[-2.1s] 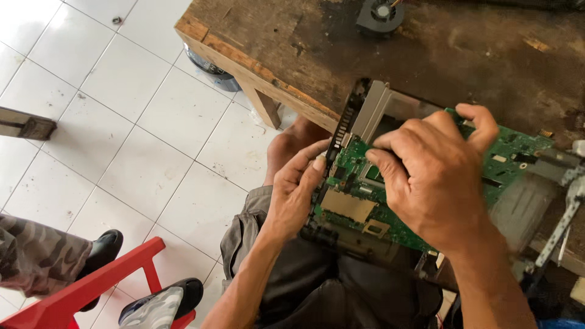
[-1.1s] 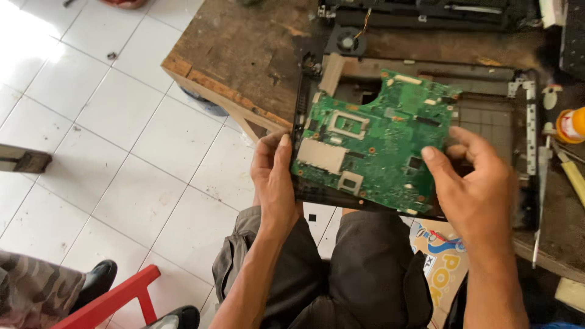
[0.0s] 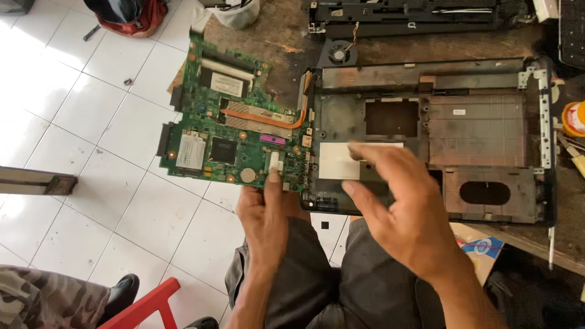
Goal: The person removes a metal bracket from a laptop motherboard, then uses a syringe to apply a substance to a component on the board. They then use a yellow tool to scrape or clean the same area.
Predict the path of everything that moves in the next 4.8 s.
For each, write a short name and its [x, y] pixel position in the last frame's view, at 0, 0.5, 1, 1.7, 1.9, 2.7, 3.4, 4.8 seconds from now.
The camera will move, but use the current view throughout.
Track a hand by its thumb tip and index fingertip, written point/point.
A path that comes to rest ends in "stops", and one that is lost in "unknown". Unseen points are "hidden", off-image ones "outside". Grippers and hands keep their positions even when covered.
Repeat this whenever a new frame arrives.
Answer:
green laptop motherboard: [238, 123] [234, 130] [216, 126] [202, 130] [194, 127] [201, 130] [209, 134] [212, 124]
black laptop bottom case: [428, 142] [424, 138] [419, 116] [420, 118] [418, 117] [420, 117] [416, 120] [412, 116]
left hand: [272, 175]/[265, 208] [255, 176]/[252, 195] [246, 181]/[244, 179] [226, 180]/[224, 180] [227, 183]/[226, 178] [233, 188]/[233, 178] [235, 188]/[236, 177] [248, 197]/[250, 182]
right hand: [347, 184]/[351, 149] [375, 204]/[343, 186] [359, 197]/[344, 173] [359, 198]/[346, 172] [356, 198]/[345, 173] [354, 199]/[346, 172] [360, 203]/[345, 173] [332, 218]/[338, 167]

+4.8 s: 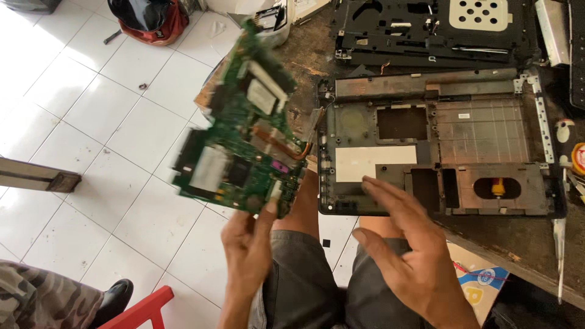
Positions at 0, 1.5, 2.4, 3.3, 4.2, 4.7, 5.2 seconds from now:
green laptop motherboard: [245, 133] [403, 170] [397, 173] [398, 174] [397, 178] [399, 175] [397, 170]
left hand: [273, 206]/[275, 191] [328, 136]/[331, 127] [324, 171]/[318, 143] [318, 171]/[326, 167] [327, 207]/[322, 176] [356, 234]/[346, 206] [368, 230]/[373, 205]
right hand: [359, 232]/[366, 183] [429, 221]/[447, 196] [433, 213]/[452, 180] [436, 211]/[453, 193] [437, 215]/[448, 179] [438, 219]/[443, 218] [429, 218]/[456, 224]

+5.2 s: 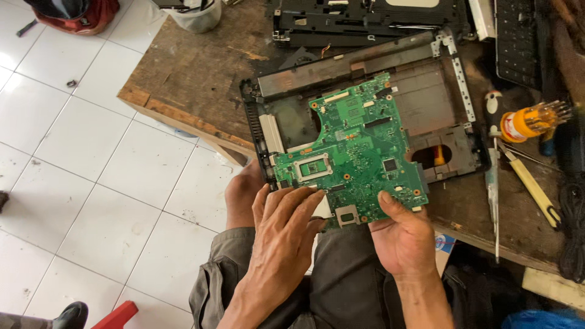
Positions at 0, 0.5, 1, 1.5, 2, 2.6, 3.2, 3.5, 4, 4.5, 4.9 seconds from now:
green laptop motherboard: [347, 155] [348, 155] [347, 163] [345, 167] [336, 161] [328, 156] stops
left hand: [321, 220]/[323, 195] [338, 224]/[349, 200] [279, 224]/[272, 213] [289, 225]/[277, 208] [277, 206]/[261, 189] [277, 211]/[262, 196] [275, 210]/[261, 185] stops
right hand: [382, 199]/[407, 202] [381, 199]/[398, 178] [379, 203]/[396, 177] [388, 203]/[390, 181] [382, 206]/[398, 177] [375, 207]/[401, 176] [374, 210]/[396, 180] [377, 212]/[396, 177] [388, 210]/[395, 183] [411, 166]/[409, 155] [382, 108]/[374, 96]

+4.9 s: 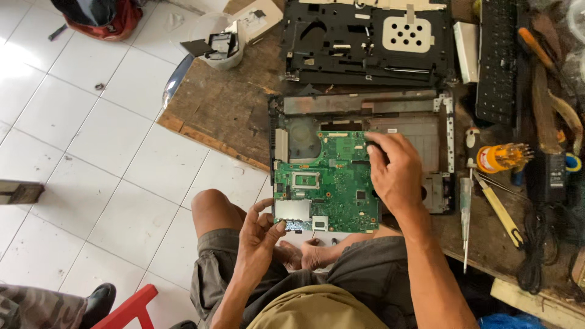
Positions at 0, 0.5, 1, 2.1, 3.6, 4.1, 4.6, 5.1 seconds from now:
green laptop motherboard: [327, 182] [326, 185] [326, 185] [209, 146] [233, 165] stops
left hand: [282, 223]/[275, 201] [282, 225]/[274, 203] [312, 242]/[295, 202] [198, 198]/[200, 185] [238, 206]/[226, 207] [232, 205]/[226, 206] [221, 204]/[223, 214] [224, 202]/[222, 221]
right hand: [372, 145]/[367, 135] [376, 153]/[373, 143] [373, 153]/[371, 140] [379, 154]/[383, 135] [372, 156]/[375, 141] [372, 159]/[372, 147] stops

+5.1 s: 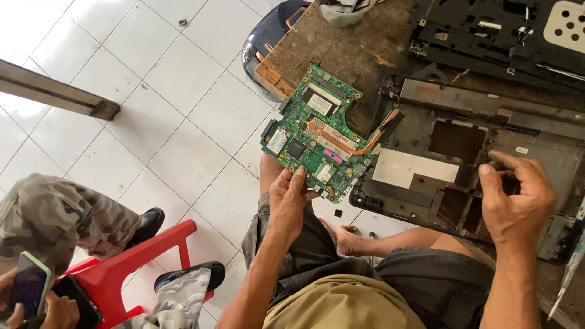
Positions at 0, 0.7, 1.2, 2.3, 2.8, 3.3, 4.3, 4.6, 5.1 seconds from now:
green laptop motherboard: [320, 134] [323, 141] [391, 159] [392, 156] [392, 155] [393, 156] [399, 155] stops
left hand: [302, 170]/[295, 188] [306, 176]/[300, 184] [392, 210]/[385, 225] [379, 203]/[399, 224] [382, 202]/[386, 210] [383, 205]/[389, 213] [415, 207]/[412, 200] [410, 207]/[412, 200] [415, 210]/[415, 199]
right hand: [488, 168]/[491, 156] [489, 167]/[492, 156] [490, 168]/[494, 157] [453, 196]/[461, 181] [405, 207]/[412, 198] [424, 205]/[429, 199] [413, 227]/[415, 199] [407, 228]/[412, 201] [413, 222]/[411, 200]

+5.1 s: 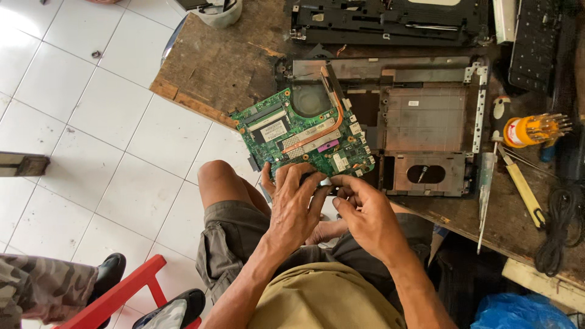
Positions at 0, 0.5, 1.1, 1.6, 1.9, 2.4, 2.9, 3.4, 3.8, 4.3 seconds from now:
silver-white pointed tool: [484, 185] [484, 185] [483, 186] [478, 197] [484, 178] [398, 243] [361, 231] [362, 227] [366, 221] [354, 224]
left hand: [328, 189]/[325, 178] [327, 187]/[324, 179] [325, 189]/[323, 179] [315, 193]/[324, 179] [315, 192]/[323, 181] [318, 191]/[325, 181] [321, 193]/[321, 180] [324, 193]/[321, 179] [325, 192]/[322, 179] [310, 194]/[318, 178]
right hand: [334, 200]/[330, 179] [380, 204]/[379, 189] [473, 216]/[486, 212] [483, 212]/[490, 208] [484, 210]/[491, 204] [362, 218]/[365, 209] [335, 205]/[336, 201] [334, 202]/[337, 198] [333, 196]/[338, 192] [327, 197]/[327, 194]

